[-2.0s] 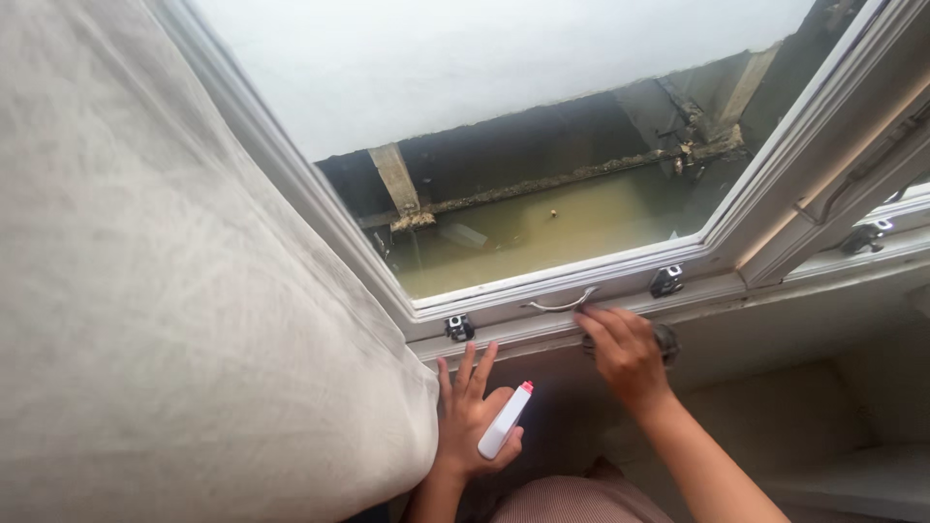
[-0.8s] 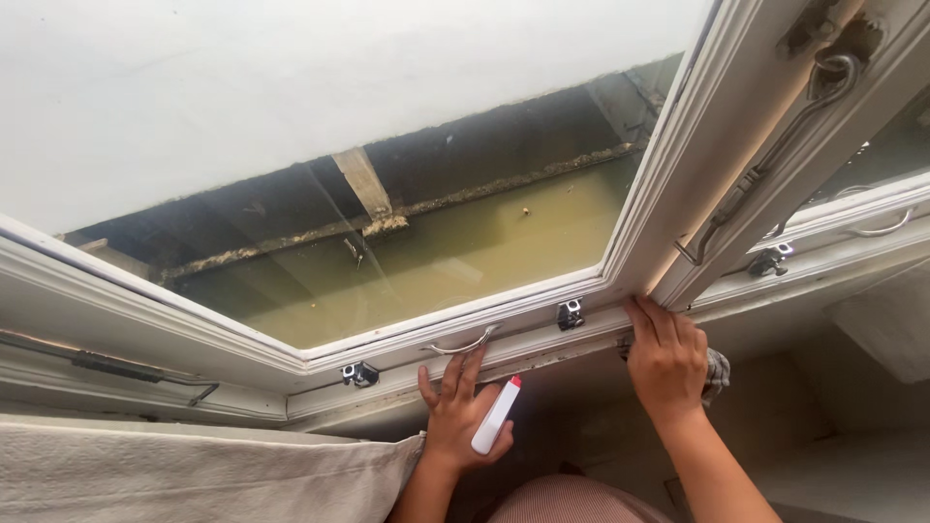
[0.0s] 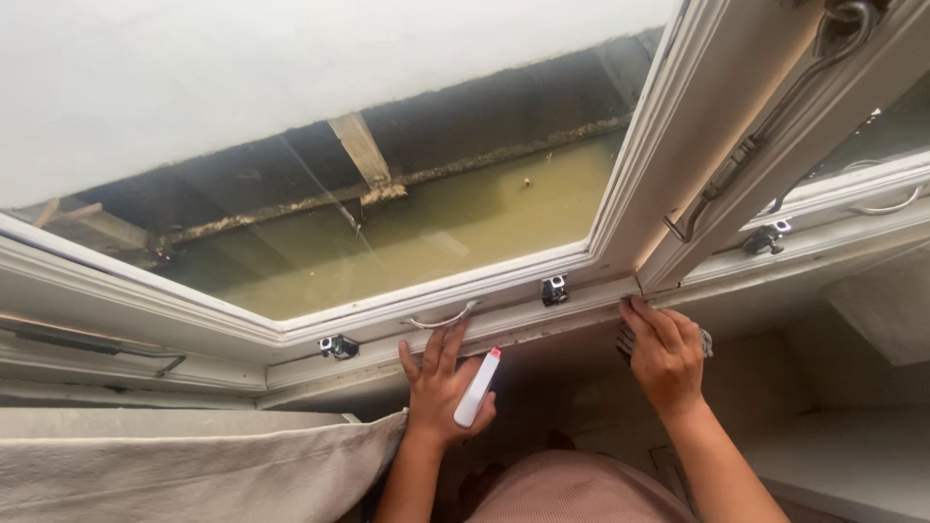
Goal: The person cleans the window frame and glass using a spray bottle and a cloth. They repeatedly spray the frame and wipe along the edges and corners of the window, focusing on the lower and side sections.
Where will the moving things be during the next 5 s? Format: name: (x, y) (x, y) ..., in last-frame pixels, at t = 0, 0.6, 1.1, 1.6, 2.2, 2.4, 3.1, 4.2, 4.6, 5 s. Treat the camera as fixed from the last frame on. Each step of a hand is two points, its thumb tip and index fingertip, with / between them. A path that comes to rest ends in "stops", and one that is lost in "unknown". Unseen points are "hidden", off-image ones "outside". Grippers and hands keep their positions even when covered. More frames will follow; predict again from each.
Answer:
white spray bottle with red nozzle: (477, 389) (476, 390) (557, 400) (604, 387) (605, 382) (606, 379) (604, 379) (598, 380) (593, 380) (588, 377)
gray checkered cloth: (666, 341) (649, 339) (737, 323) (780, 292) (772, 297) (736, 309) (743, 285) (869, 254) (847, 263) (886, 243)
left hand: (490, 398)/(480, 373) (493, 395)/(483, 368) (569, 401)/(557, 369) (616, 391)/(611, 359) (619, 386)/(610, 357) (621, 383)/(612, 356) (617, 384)/(607, 356) (611, 383)/(603, 356) (606, 379)/(596, 352) (602, 378)/(587, 353)
right hand: (636, 325)/(620, 308) (595, 338)/(576, 324) (691, 310)/(683, 294) (801, 276)/(792, 264) (798, 272)/(790, 262) (750, 290)/(743, 280) (751, 268)/(744, 252) (908, 219)/(908, 201) (880, 242)/(873, 223) outside

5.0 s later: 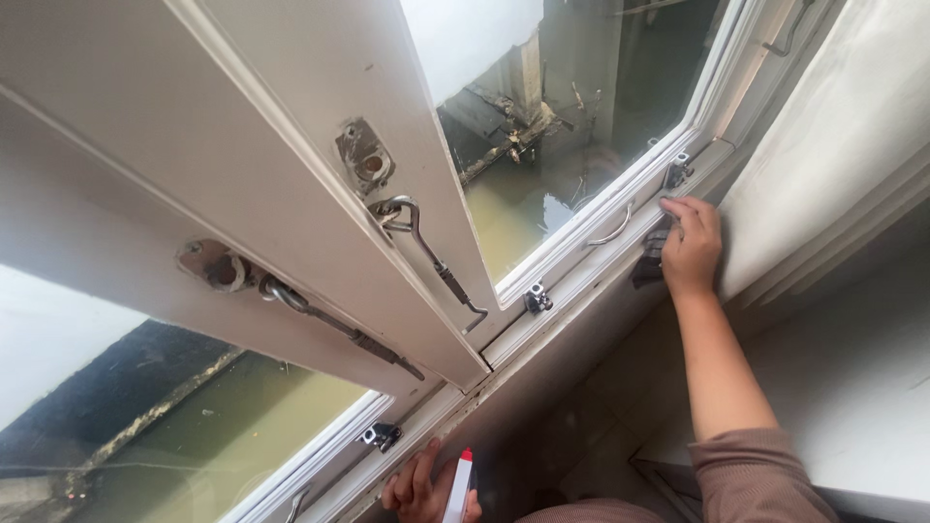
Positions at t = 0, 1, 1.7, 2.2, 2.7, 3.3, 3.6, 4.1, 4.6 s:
white spray bottle with red nozzle: (459, 491) (462, 473) (459, 499) outside outside outside outside outside outside
gray checkered cloth: (651, 257) (703, 215) (677, 261) (539, 410) outside outside outside outside outside
left hand: (470, 488)/(456, 462) (462, 469)/(454, 457) (470, 497)/(457, 463) outside/(442, 515) outside outside outside outside outside
right hand: (678, 220)/(665, 202) (722, 172)/(706, 160) (706, 223)/(703, 200) (560, 373)/(548, 353) outside outside outside outside outside

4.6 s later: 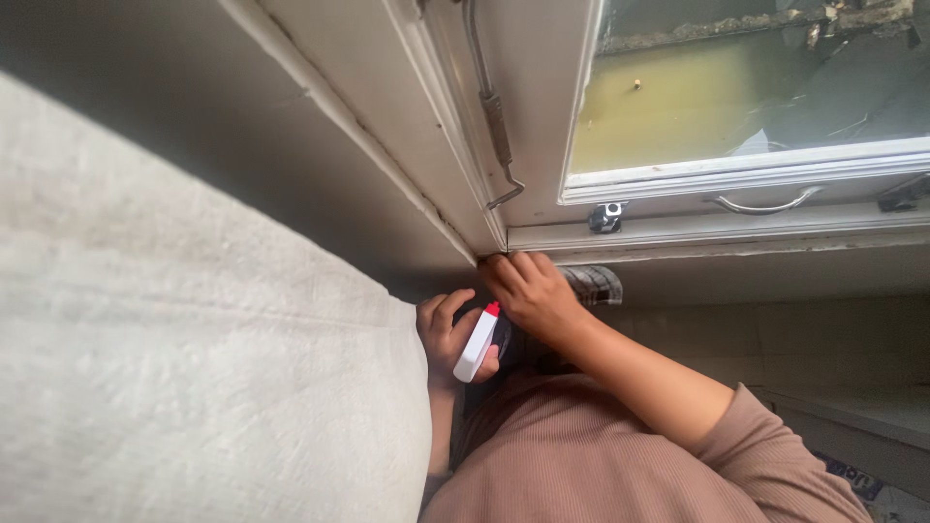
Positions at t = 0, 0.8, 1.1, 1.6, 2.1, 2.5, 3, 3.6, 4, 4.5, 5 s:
white spray bottle with red nozzle: (478, 344) (470, 342) (452, 345) (480, 345) (602, 357) (695, 330) (704, 322) stops
gray checkered cloth: (587, 285) (642, 295) (600, 297) (653, 289) (900, 291) (917, 284) outside outside outside outside outside
left hand: (497, 345)/(482, 312) (489, 348)/(484, 314) (468, 350)/(465, 317) (498, 351)/(498, 318) (620, 364)/(620, 330) (716, 334)/(703, 303) (729, 326)/(703, 300) (735, 328)/(706, 298) stops
right hand: (501, 290)/(486, 264) (653, 277)/(634, 266) (534, 295)/(522, 278) (608, 288)/(595, 278) outside/(911, 263) (863, 274)/(845, 260) outside outside outside outside outside

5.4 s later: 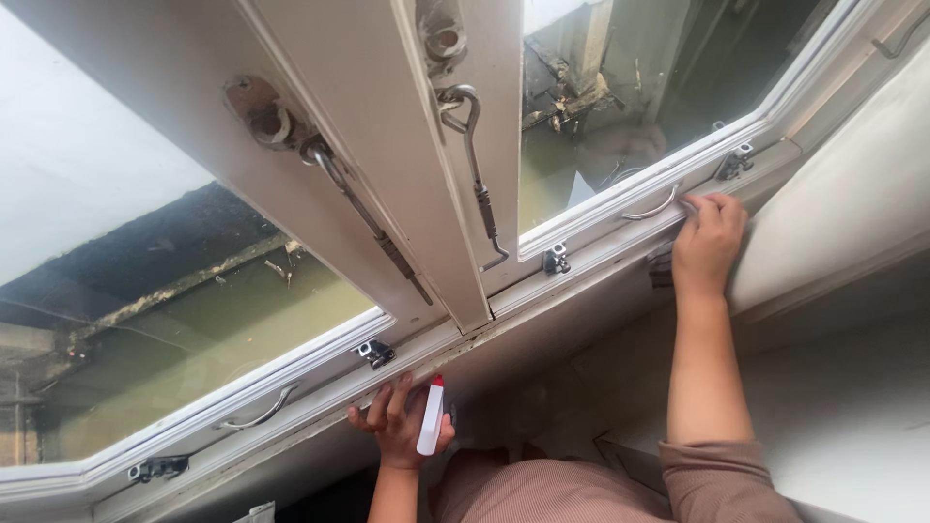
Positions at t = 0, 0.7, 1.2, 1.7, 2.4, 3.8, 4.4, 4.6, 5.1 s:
white spray bottle with red nozzle: (432, 417) (427, 423) (418, 435) (355, 512) outside outside outside outside outside
gray checkered cloth: (664, 266) (682, 250) (547, 349) (503, 372) (422, 433) (407, 427) (334, 468) (306, 484) (289, 499)
left hand: (450, 419)/(429, 396) (445, 423)/(425, 401) (432, 438)/(422, 407) (366, 515)/(368, 479) outside outside/(212, 515) outside/(214, 513) outside/(216, 513) outside/(220, 519)
right hand: (688, 216)/(682, 201) (712, 203)/(707, 193) (571, 298)/(564, 281) (521, 315)/(515, 303) (444, 394)/(440, 374) (391, 383)/(379, 366) (358, 426)/(338, 406) (326, 434)/(304, 419) (272, 457)/(253, 446)

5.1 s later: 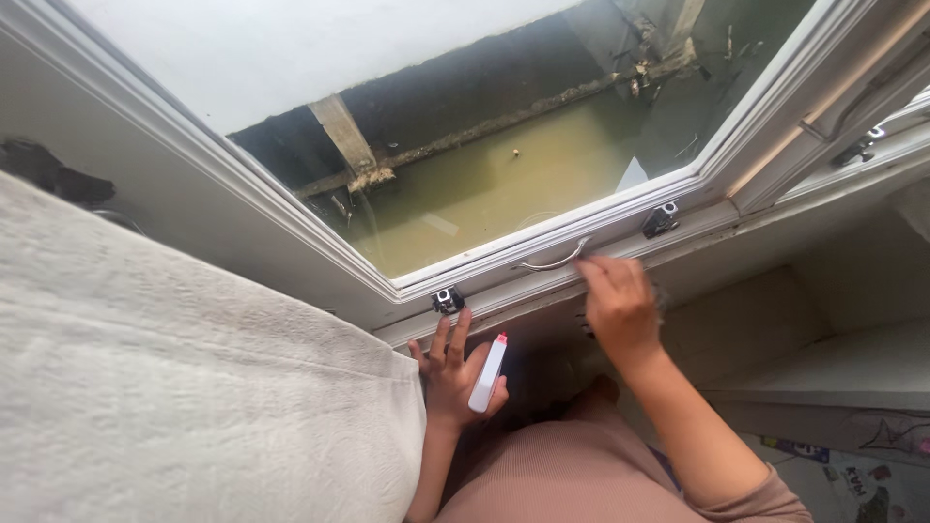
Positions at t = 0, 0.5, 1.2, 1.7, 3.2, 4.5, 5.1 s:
white spray bottle with red nozzle: (488, 375) (490, 383) (452, 376) (437, 382) (427, 389) (510, 369) (566, 341)
gray checkered cloth: (622, 309) (629, 304) (557, 304) (553, 293) (551, 296) (718, 291) (753, 266)
left hand: (502, 377)/(492, 351) (502, 384)/(491, 358) (467, 376)/(454, 347) (453, 376)/(434, 348) (445, 390)/(434, 357) (526, 372)/(523, 340) (580, 346)/(572, 316)
right hand: (594, 276)/(581, 262) (639, 259)/(626, 246) (485, 305)/(471, 293) (475, 317)/(461, 304) (494, 302)/(473, 281) (655, 268)/(634, 245) (670, 248)/(658, 224)

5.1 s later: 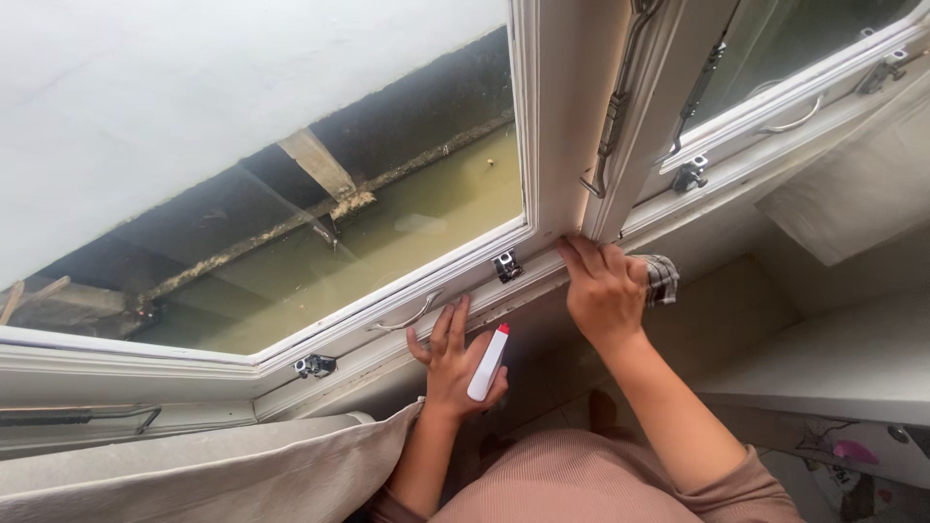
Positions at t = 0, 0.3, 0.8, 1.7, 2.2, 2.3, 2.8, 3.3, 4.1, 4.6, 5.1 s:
white spray bottle with red nozzle: (488, 366) (498, 352) (510, 348) (517, 343) (517, 343) (517, 341) (518, 341) (519, 339) (523, 341) stops
gray checkered cloth: (655, 279) (623, 284) (680, 192) (635, 192) (633, 166) (631, 179) (642, 137) (668, 149) (687, 158) (665, 232) (656, 237)
left hand: (503, 370)/(493, 340) (515, 354)/(502, 326) (525, 343)/(508, 321) (529, 336)/(510, 319) (530, 339)/(511, 317) (530, 337)/(512, 315) (529, 335)/(511, 317) (530, 334)/(512, 317) (533, 334)/(515, 317) stops
right hand: (578, 265)/(563, 243) (556, 276)/(539, 255) (614, 217)/(610, 212) (624, 190)/(622, 193) (642, 146)/(633, 143) (634, 158)/(625, 157) (646, 102)/(646, 93) (678, 100)/(679, 101) (689, 100)/(704, 90) (652, 188)/(663, 183) (647, 199)/(648, 181)

